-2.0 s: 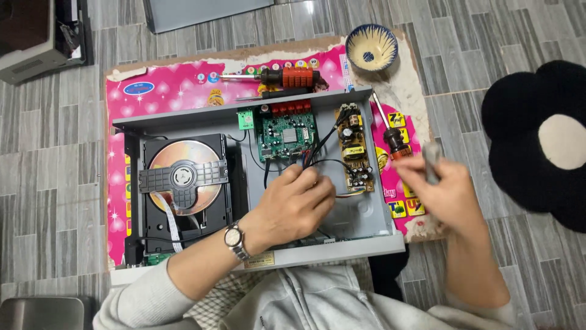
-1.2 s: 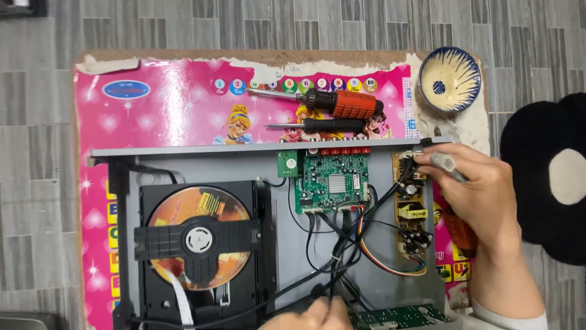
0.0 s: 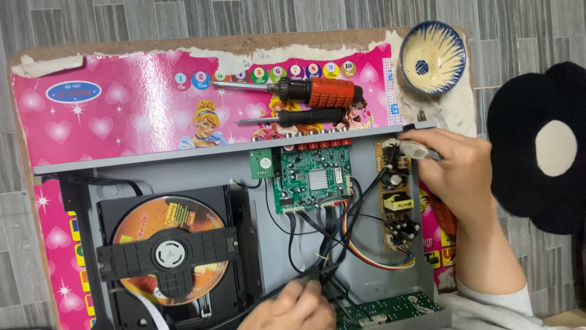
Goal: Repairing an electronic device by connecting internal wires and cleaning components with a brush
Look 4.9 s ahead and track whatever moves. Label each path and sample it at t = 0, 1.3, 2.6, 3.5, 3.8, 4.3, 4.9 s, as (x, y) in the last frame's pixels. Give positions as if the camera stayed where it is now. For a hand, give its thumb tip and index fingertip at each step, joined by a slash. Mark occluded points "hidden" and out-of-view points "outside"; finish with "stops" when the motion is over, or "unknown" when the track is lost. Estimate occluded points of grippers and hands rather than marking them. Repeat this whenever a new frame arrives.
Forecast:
grey toothbrush: (422, 151) (445, 148) (487, 183) (508, 183) (512, 178) (499, 174) (510, 167)
black cable with white connector: (391, 147) (390, 151) (398, 131) (397, 142) (400, 140) (405, 143) (413, 153)
left hand: (330, 310)/(322, 306) (358, 181)/(375, 173) (406, 141)/(408, 137) (408, 146)/(414, 144) (409, 147)/(414, 144) (408, 151)/(415, 147) (427, 161)/(430, 152)
right hand: (433, 160)/(404, 139) (418, 150)/(421, 147) (473, 178)/(458, 150) (467, 181)/(465, 171) (475, 174)/(465, 168) (460, 172)/(448, 170) (476, 167)/(464, 168)

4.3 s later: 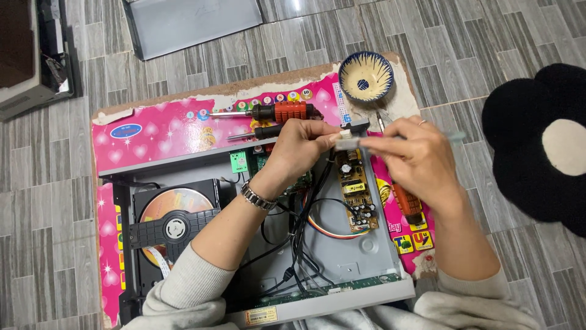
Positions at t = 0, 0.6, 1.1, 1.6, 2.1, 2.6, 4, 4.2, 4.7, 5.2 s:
grey toothbrush: (398, 140) (404, 133) (406, 140) (395, 147) (392, 145) (398, 144) (395, 153) (387, 143) (400, 162) (388, 151)
black cable with white connector: (345, 135) (349, 140) (356, 149) (355, 153) (357, 156) (356, 155) (353, 149) (353, 148) (353, 157) (349, 156)
left hand: (338, 137)/(345, 133) (348, 140)/(351, 134) (351, 154)/(341, 149) (353, 159)/(339, 158) (357, 163)/(344, 152) (353, 158)/(339, 154) (348, 149)/(340, 140) (349, 150)/(340, 140) (347, 157)/(334, 154) (346, 154)/(341, 142)
right hand: (372, 144)/(362, 143) (383, 138)/(371, 139) (400, 138)/(389, 132) (386, 146)/(376, 142) (384, 146)/(374, 139) (392, 143)/(383, 138) (388, 157)/(377, 152) (383, 144)/(372, 139) (394, 163)/(381, 158) (381, 157)/(370, 145)

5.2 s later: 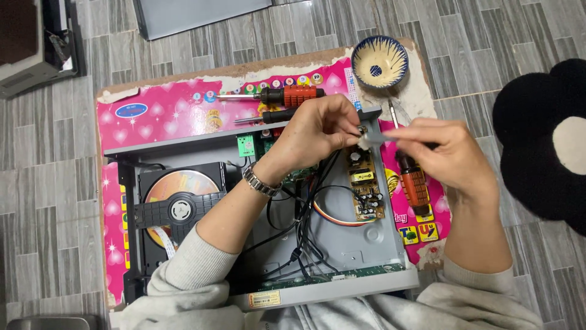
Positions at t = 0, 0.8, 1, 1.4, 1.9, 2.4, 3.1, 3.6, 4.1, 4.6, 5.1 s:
grey toothbrush: (403, 138) (386, 146) (398, 134) (391, 141) (426, 126) (437, 127) (421, 133) (404, 131) (404, 117) (416, 116) (403, 118)
black cable with white connector: (363, 142) (351, 137) (349, 137) (352, 139) (337, 157) (340, 154) (372, 138) hidden hidden hidden hidden
left hand: (359, 140)/(355, 127) (349, 143)/(357, 128) (347, 143)/(354, 128) (351, 145)/(357, 128) (336, 164)/(346, 156) (339, 162)/(351, 149) (373, 146)/(376, 134) (373, 139)/(379, 127) (350, 127)/(355, 125) (354, 124)/(355, 126) (360, 128)/(360, 129)
right hand: (395, 144)/(384, 131) (376, 149)/(368, 145) (387, 137)/(381, 132) (380, 140)/(372, 137) (393, 126)/(388, 116) (393, 129)/(389, 129) (384, 134)/(383, 123) (381, 135)/(382, 133) (398, 122)/(394, 131) (398, 119)/(399, 122) (395, 120)/(392, 115)

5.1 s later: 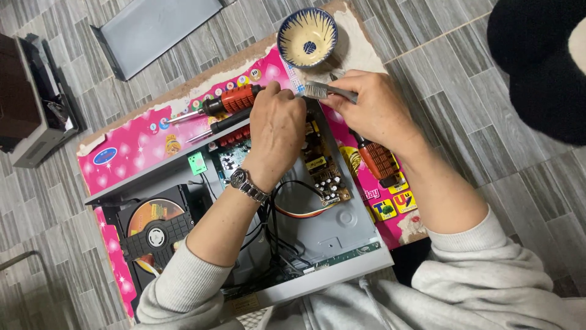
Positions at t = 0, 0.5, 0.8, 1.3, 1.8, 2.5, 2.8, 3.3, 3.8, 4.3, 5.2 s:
grey toothbrush: (333, 92) (328, 99) (332, 93) (330, 95) (333, 95) (314, 117) (307, 123) (310, 121) (313, 121) (311, 124) (309, 124)
black cable with white connector: hidden hidden hidden hidden hidden (287, 137) (285, 132) (282, 125) (288, 119) stops
left hand: (298, 114)/(297, 115) (307, 114)/(306, 118) (293, 126)/(297, 126) (298, 111)/(293, 128) (303, 111)/(304, 105) (282, 144)/(279, 145) (282, 141)/(279, 148) (290, 119)/(283, 127) (292, 115)/(285, 123) (289, 111)/(284, 120) (285, 109)/(286, 123)
right hand: (325, 97)/(321, 93) (320, 103)/(318, 99) (320, 100)/(321, 92) (320, 101)/(319, 90) (323, 100)/(319, 92) (309, 114)/(299, 112) (304, 125)/(298, 120) (302, 121)/(301, 122) stops

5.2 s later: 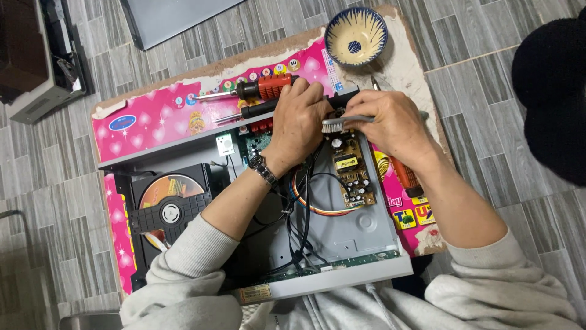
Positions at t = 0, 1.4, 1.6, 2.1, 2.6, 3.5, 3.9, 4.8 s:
grey toothbrush: (349, 121) (369, 105) (382, 83) (363, 92) (387, 109) (416, 89) (393, 106) (408, 100)
black cable with white connector: (331, 114) (332, 109) (319, 108) (334, 110) (340, 122) (340, 122) (343, 134) (345, 134)
left hand: (327, 102)/(326, 116) (323, 116)/(324, 109) (315, 117)/(316, 107) (347, 122)/(329, 94) (343, 128)/(343, 110) (340, 134)/(344, 115) (343, 140)/(348, 126) (341, 139)/(330, 115)
right hand: (343, 116)/(340, 121) (357, 103)/(350, 97) (382, 92)/(373, 80) (373, 81)/(350, 81) (361, 118)/(356, 113) (386, 96)/(377, 94) (368, 125)/(361, 118) (381, 110)/(375, 103)

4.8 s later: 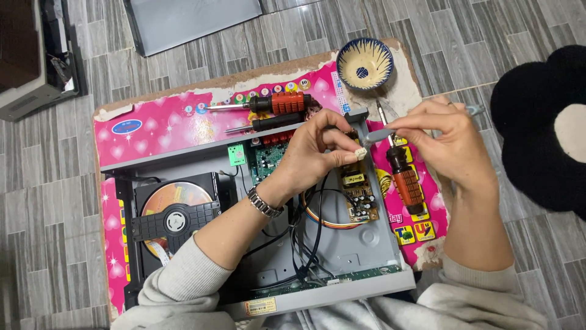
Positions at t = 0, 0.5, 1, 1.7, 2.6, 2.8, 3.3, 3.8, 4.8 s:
grey toothbrush: (419, 126) (412, 127) (409, 127) (430, 112) (386, 149) (377, 150) (374, 154) (376, 154) (372, 150)
left hand: (357, 157)/(347, 135) (355, 150)/(353, 144) (355, 148)/(358, 144) (353, 146)/(356, 143) (352, 157)/(354, 149) (352, 158)/(352, 149) (353, 163)/(353, 157) (350, 165)/(347, 161) (355, 160)/(351, 155)
right hand: (394, 133)/(389, 126) (389, 140)/(385, 134) (387, 143)/(385, 135) (396, 119)/(392, 116) (369, 154)/(369, 149) (365, 155)/(364, 148) (359, 160)/(357, 154) (369, 156)/(361, 152) (365, 150)/(358, 146)

